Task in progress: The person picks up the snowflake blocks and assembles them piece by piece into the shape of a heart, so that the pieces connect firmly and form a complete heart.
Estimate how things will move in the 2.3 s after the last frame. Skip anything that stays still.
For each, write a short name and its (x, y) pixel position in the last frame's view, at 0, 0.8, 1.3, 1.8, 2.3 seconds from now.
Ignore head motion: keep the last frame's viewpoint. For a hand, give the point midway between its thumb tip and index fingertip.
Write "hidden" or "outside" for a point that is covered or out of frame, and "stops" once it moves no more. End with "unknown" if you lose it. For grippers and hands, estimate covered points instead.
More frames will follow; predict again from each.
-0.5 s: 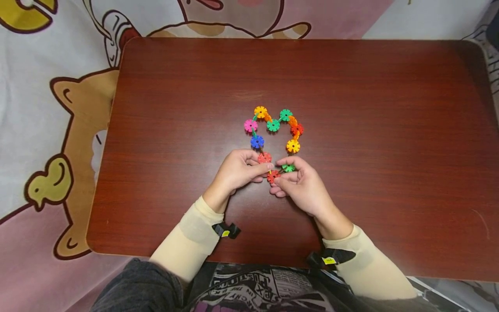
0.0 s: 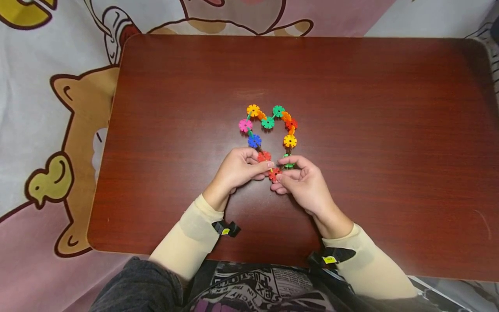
left hand: (272, 167) (273, 165) (274, 163) (276, 164) (260, 158)
right hand: (284, 170) (287, 163) (295, 167) (289, 173) (308, 166)

